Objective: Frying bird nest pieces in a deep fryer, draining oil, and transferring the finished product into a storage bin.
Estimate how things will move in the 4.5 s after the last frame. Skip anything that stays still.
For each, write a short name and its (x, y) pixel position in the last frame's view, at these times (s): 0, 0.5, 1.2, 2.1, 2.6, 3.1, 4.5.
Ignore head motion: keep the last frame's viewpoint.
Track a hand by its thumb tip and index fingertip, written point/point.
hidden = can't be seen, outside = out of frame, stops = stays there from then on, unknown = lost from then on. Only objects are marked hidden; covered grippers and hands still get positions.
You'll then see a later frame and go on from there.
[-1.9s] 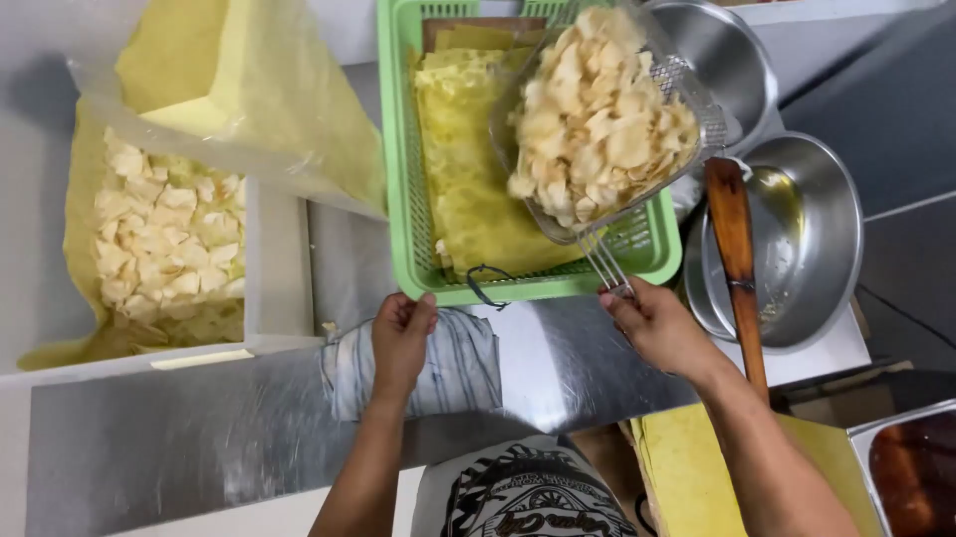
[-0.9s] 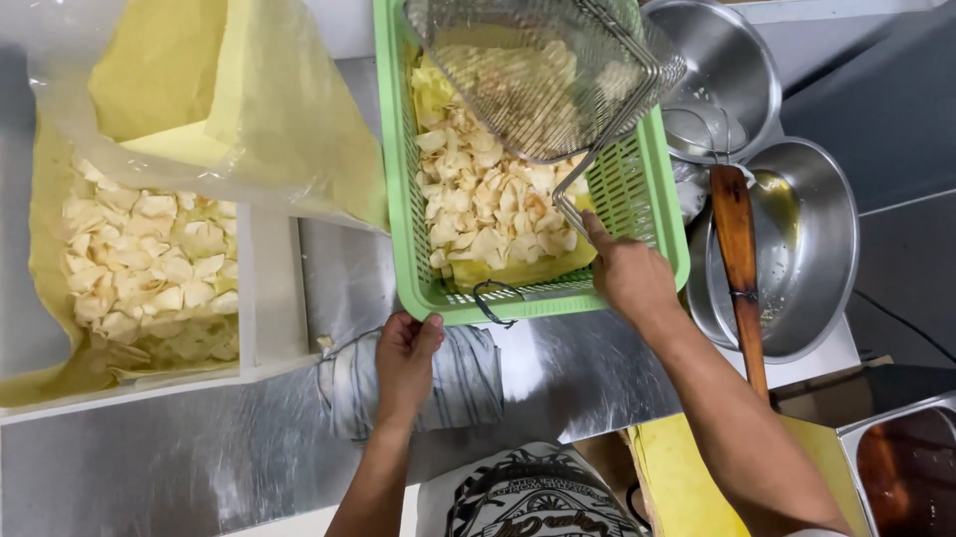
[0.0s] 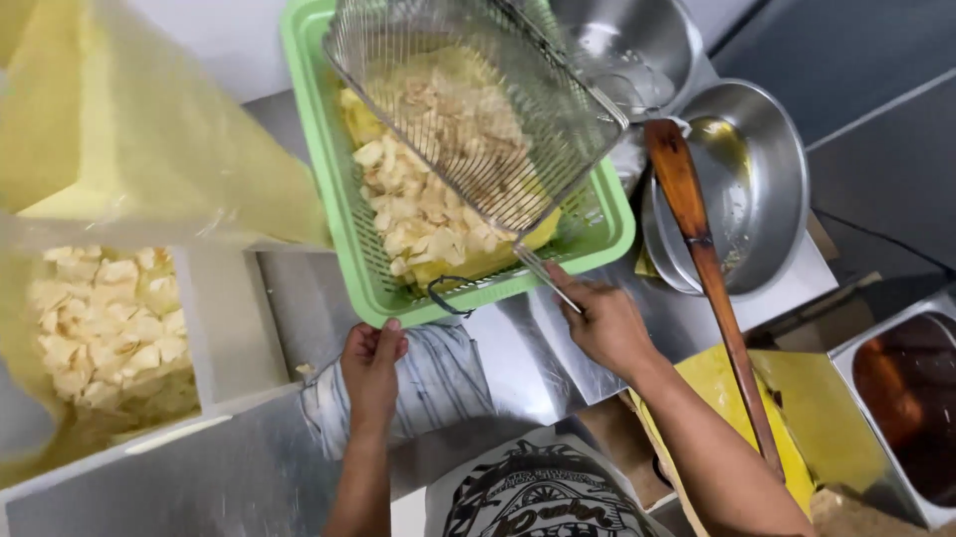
wire mesh fryer basket: (475, 112) (677, 89) (820, 98) (707, 14) (654, 34) (646, 31) (646, 31)
mesh skimmer with long wooden handle: (693, 224) (693, 224) (693, 224) (780, 267) (765, 265) (750, 263) (695, 290)
left hand: (392, 322)/(390, 331) (498, 356)/(498, 352) (861, 313)/(846, 337) (807, 135)/(792, 167) (685, 148)/(683, 173) (621, 272)/(621, 271) (453, 277)/(453, 273)
right hand: (555, 305)/(543, 288) (724, 258)/(699, 258) (870, 253)/(822, 222) (820, 428)/(831, 395) unknown

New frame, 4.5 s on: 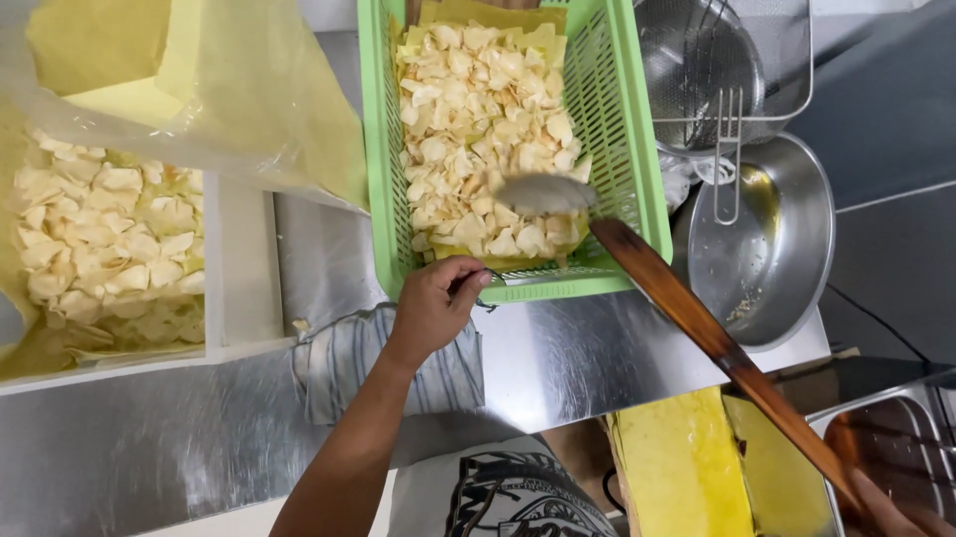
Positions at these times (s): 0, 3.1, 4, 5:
mesh skimmer with long wooden handle: (705, 336) outside outside outside
left hand: (487, 276)/(486, 271) outside (685, 457)/(677, 435) (721, 483)/(705, 457)
right hand: (836, 525)/(831, 454) outside outside outside

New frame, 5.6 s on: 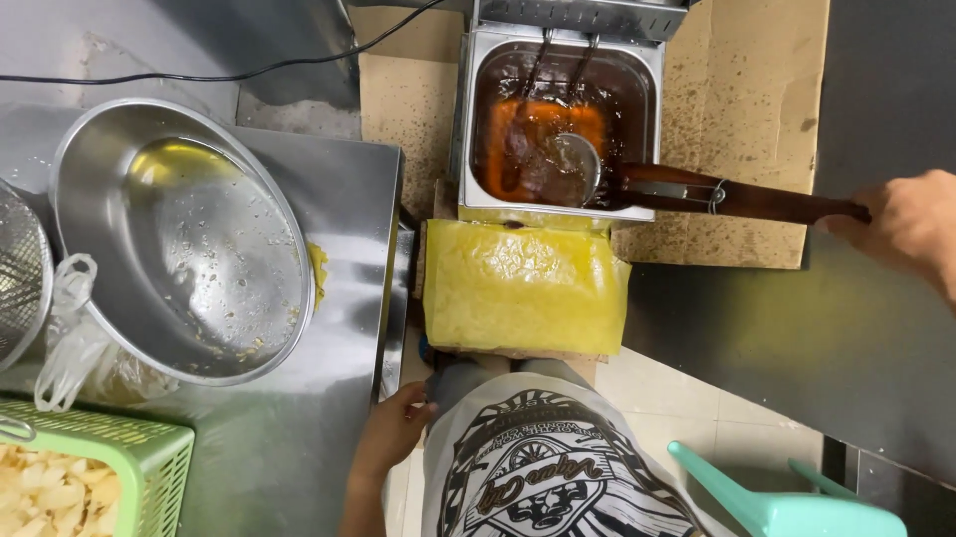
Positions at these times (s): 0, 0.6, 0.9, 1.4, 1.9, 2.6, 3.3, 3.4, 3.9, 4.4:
mesh skimmer with long wooden handle: (699, 194) (634, 193) (642, 189) (643, 203) (690, 185) (688, 194) (649, 197) (651, 200) (708, 198) (681, 187)
left hand: (433, 405)/(429, 389) (429, 415)/(418, 398) (431, 421)/(420, 405) (429, 411)/(418, 393) (423, 409)/(414, 392) (418, 434)/(411, 425) (422, 483)/(426, 482) (421, 481)/(421, 487) (421, 458)/(429, 460) (411, 465)/(414, 461)
right hand: (819, 223)/(854, 224) (680, 216)/(698, 222) (685, 218)/(729, 225) (689, 235)/(720, 242) (745, 237)/(785, 242) (743, 218)/(790, 228) (702, 220)/(733, 215) (706, 227)/(735, 222) (768, 249)/(805, 248) (732, 231)/(775, 237)

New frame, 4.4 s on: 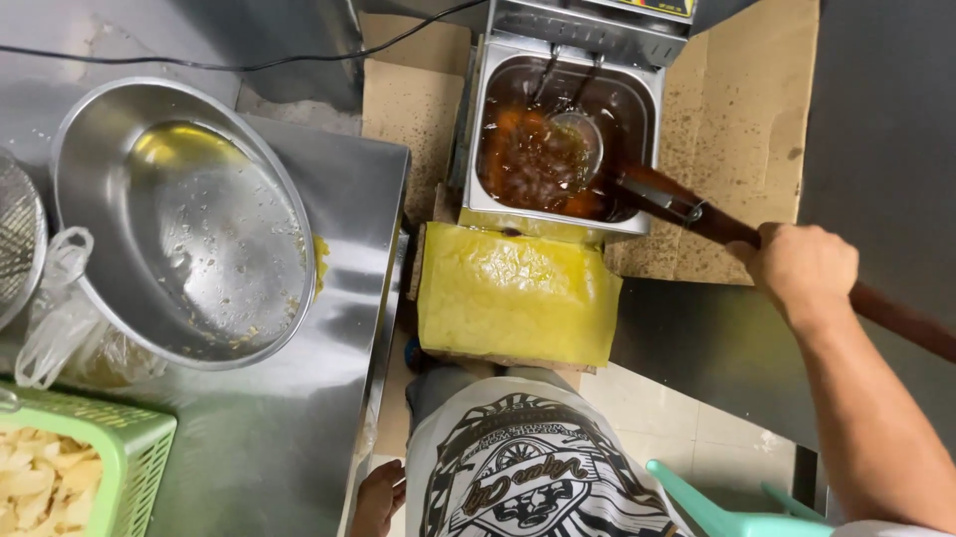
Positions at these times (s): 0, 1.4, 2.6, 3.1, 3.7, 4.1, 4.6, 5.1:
mesh skimmer with long wooden handle: (680, 204) (729, 186) (705, 221) (703, 196) (652, 224) (678, 239) (715, 200) (635, 219)
right hand: (727, 248)/(765, 255) (781, 238)/(817, 242) (759, 283)/(786, 281) (753, 241)/(790, 250) (710, 253)/(734, 257) (734, 289)/(752, 292) (757, 248)/(792, 255) (682, 253)/(708, 257)

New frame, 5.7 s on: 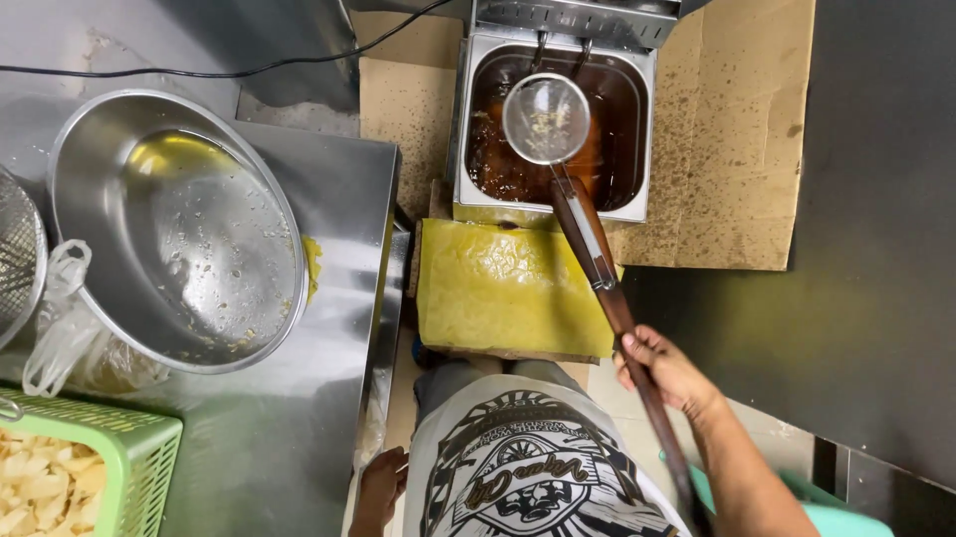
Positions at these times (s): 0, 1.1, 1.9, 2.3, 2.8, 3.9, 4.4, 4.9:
mesh skimmer with long wooden handle: (596, 265) (602, 278) (436, 307) (423, 306) (455, 284) (700, 202) (633, 213) (678, 210)
left hand: (402, 455)/(404, 449) (267, 383)/(277, 376) (252, 364)/(254, 365) (247, 369)/(258, 365) (351, 375)/(359, 367) (385, 380)/(389, 376) (382, 380)/(387, 375) (385, 368)/(388, 364)
right hand: (625, 341)/(631, 348) (622, 348)/(625, 364) (506, 359)/(523, 339) (493, 360)/(505, 338) (518, 361)/(512, 365) (774, 234)/(777, 232) (700, 249)/(697, 231) (729, 274)/(740, 247)

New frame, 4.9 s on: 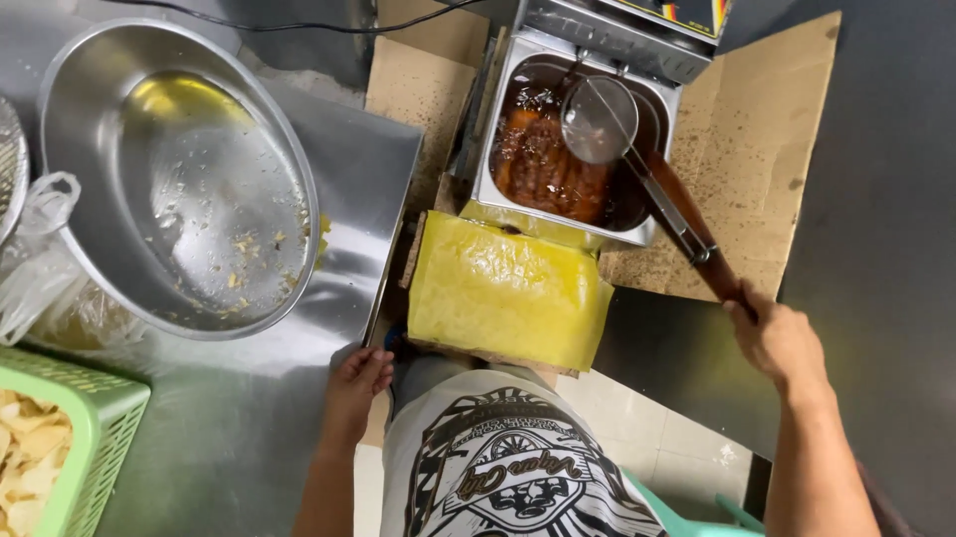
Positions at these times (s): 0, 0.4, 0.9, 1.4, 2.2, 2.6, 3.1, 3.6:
mesh skimmer with long wooden handle: (692, 237) (675, 236) (631, 232) (691, 246) (636, 227) (637, 257) (729, 258) (710, 259)
left hand: (379, 354)/(381, 350) (376, 359)/(382, 357) (376, 366)/(376, 363) (383, 356)/(386, 353) (372, 377)/(377, 376) (377, 372)/(379, 368) (380, 358)/(383, 358) (379, 366)/(382, 362)
right hand: (733, 305)/(743, 281) (722, 285)/(724, 278) (684, 280)/(684, 264) (733, 314)/(742, 291) (690, 269)/(685, 250) (692, 319)/(688, 300) (757, 351)/(756, 359) (736, 335)/(742, 324)

